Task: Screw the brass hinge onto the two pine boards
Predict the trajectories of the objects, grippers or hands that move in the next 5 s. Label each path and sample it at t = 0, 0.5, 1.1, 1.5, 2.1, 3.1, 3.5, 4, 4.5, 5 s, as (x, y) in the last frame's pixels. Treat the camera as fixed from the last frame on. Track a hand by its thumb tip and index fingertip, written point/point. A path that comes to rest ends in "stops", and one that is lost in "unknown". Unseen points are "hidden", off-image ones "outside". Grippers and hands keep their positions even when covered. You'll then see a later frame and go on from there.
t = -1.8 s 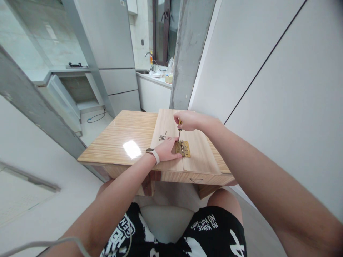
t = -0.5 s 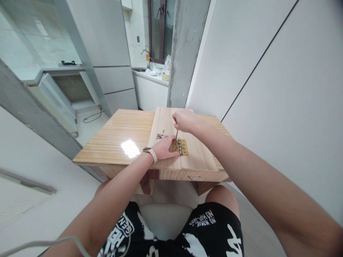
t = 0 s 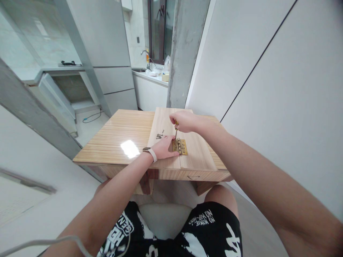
right hand: (179, 126)/(174, 125) (175, 123)/(173, 121) (178, 126)/(173, 124) (175, 123)/(173, 121) (179, 125)/(174, 123) (175, 123)/(172, 121) (175, 123)/(172, 123) (174, 121)/(175, 120) (177, 124)/(174, 123) (176, 121)/(176, 121)

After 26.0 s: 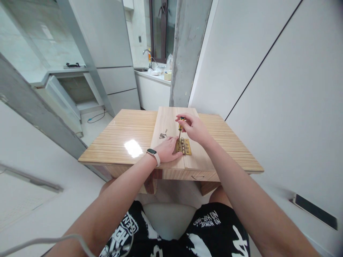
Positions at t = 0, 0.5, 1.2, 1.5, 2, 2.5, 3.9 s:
yellow and black screwdriver: (181, 128) (180, 128) (183, 124) (189, 124) (224, 133) (204, 156) (211, 142)
left hand: (183, 153)/(181, 140) (183, 153)/(181, 140) (169, 130)/(170, 129) (167, 129)/(167, 128) (177, 127)/(180, 126) (188, 136)/(190, 136) (190, 140)/(191, 140)
right hand: (179, 121)/(176, 118) (179, 121)/(177, 119) (182, 122)/(181, 115) (190, 120)/(189, 112) (229, 130)/(231, 122) (194, 154)/(192, 150) (201, 139)/(201, 142)

